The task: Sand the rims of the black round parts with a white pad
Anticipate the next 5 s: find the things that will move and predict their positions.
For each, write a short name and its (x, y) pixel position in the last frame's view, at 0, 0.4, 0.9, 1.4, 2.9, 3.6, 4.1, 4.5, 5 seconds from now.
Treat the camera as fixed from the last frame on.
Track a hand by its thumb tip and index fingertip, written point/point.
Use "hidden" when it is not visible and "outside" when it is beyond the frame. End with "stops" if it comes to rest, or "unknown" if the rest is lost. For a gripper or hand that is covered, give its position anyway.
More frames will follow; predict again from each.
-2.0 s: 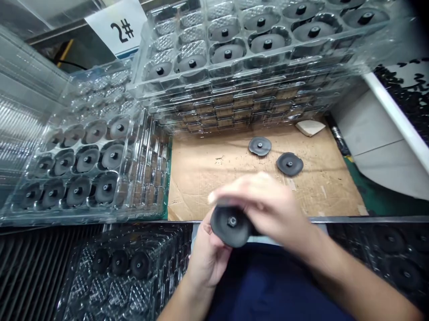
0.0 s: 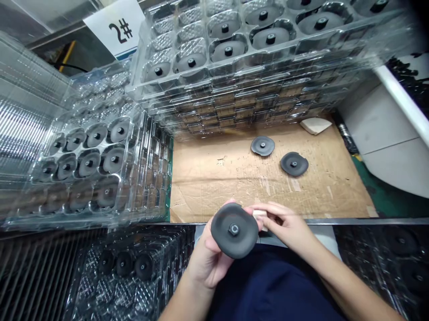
black round part: (234, 230) (239, 234) (238, 241) (238, 248) (228, 229) (230, 237) (216, 232) (228, 227) (228, 226)
white wedge-shaped sanding pad: (259, 215) (260, 214) (240, 218) hidden (224, 218) (212, 219) (249, 207) (229, 213) (243, 248)
right hand: (258, 214)/(249, 210) (257, 211)/(248, 208) (246, 223)/(226, 228) (242, 224)/(215, 232) (244, 213)/(221, 223) (234, 232)/(212, 232) (252, 205)/(240, 205) (248, 215)/(230, 204) (243, 243)/(225, 248)

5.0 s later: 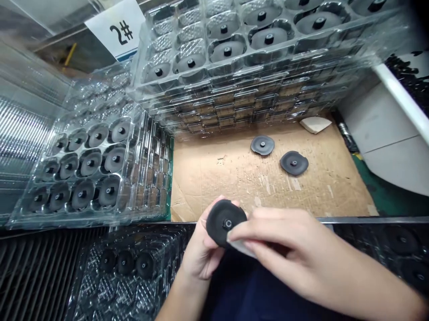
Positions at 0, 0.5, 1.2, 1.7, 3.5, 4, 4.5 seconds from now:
black round part: (227, 224) (210, 235) outside outside hidden hidden hidden
white wedge-shaped sanding pad: (241, 245) (249, 205) (244, 271) (235, 277) (213, 195) (216, 191) (216, 191)
left hand: (223, 238)/(224, 200) (186, 249)/(209, 210) outside/(153, 317) outside unknown
right hand: (241, 240)/(223, 245) (247, 203)/(239, 198) (232, 274)/(229, 258) (222, 290)/(219, 265) (217, 189)/(210, 186) outside (397, 75)/(402, 69)

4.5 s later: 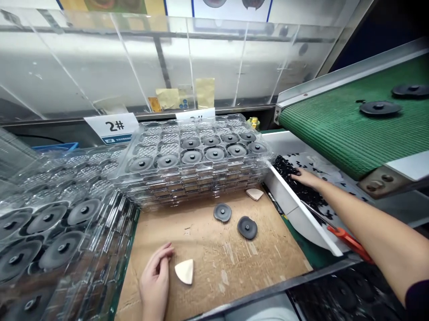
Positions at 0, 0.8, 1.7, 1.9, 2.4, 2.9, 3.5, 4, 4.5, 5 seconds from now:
white wedge-shaped sanding pad: (185, 271) (185, 271) (185, 271) (185, 271) (177, 284) (164, 309) (184, 316) (219, 274) (182, 298) (219, 286)
black round part: hidden hidden (203, 289) (170, 305) (139, 302) (167, 292) (187, 301) (206, 292) (197, 295) (187, 298)
left hand: (168, 254)/(174, 252) (172, 253)/(176, 252) (218, 320)/(185, 287) outside/(153, 291) (120, 316)/(139, 287) (167, 298)/(170, 272) (193, 300)/(188, 269) (203, 301)/(200, 266) unknown
right hand: (287, 169)/(288, 166) (293, 172)/(294, 169) (206, 263)/(198, 280) (187, 286)/(176, 309) (179, 292)/(170, 291) (164, 304)/(146, 309) (192, 307)/(172, 303) (224, 285)/(208, 286) (204, 281)/(188, 300) (224, 286)/(214, 274)

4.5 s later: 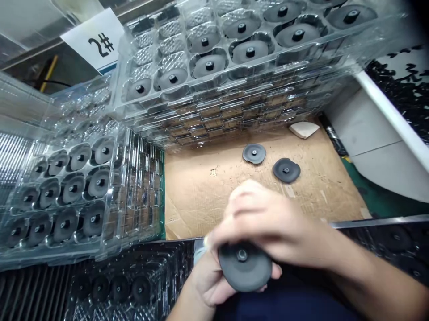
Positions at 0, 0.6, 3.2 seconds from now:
white wedge-shaped sanding pad: (208, 242) (246, 218) (231, 203)
black round part: (226, 236) (215, 237) (201, 244)
right hand: (235, 233)/(216, 248) (251, 220)/(241, 209) (235, 202)/(222, 200)

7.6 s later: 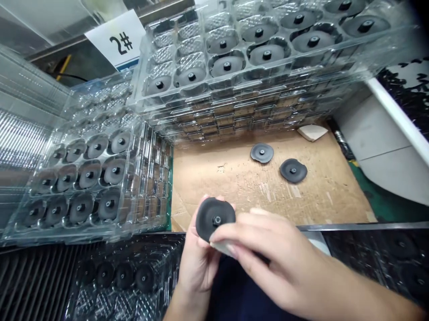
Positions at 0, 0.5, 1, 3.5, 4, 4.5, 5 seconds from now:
white wedge-shaped sanding pad: (223, 247) (229, 203) (210, 207) hidden (224, 194) stops
black round part: (216, 220) (234, 228) hidden (227, 245) (208, 237) (226, 234) (235, 257)
left hand: (225, 223)/(216, 194) (237, 230)/(229, 199) unknown
right hand: (220, 235)/(200, 233) (249, 222)/(227, 222) (233, 209)/(212, 211) (218, 225)/(197, 234) (234, 191)/(225, 191) (243, 224)/(236, 219) (245, 269)/(234, 258)

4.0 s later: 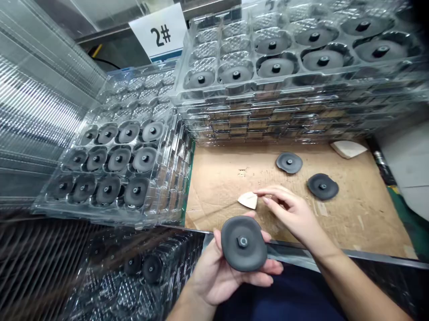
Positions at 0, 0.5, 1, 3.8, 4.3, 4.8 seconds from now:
black round part: (243, 243) (260, 243) (275, 270) hidden hidden hidden
left hand: (216, 226)/(251, 216) (268, 267)/(225, 209) (291, 308)/(253, 206) unknown
right hand: (262, 198)/(251, 196) (279, 236)/(269, 229) (292, 288)/(276, 272) unknown

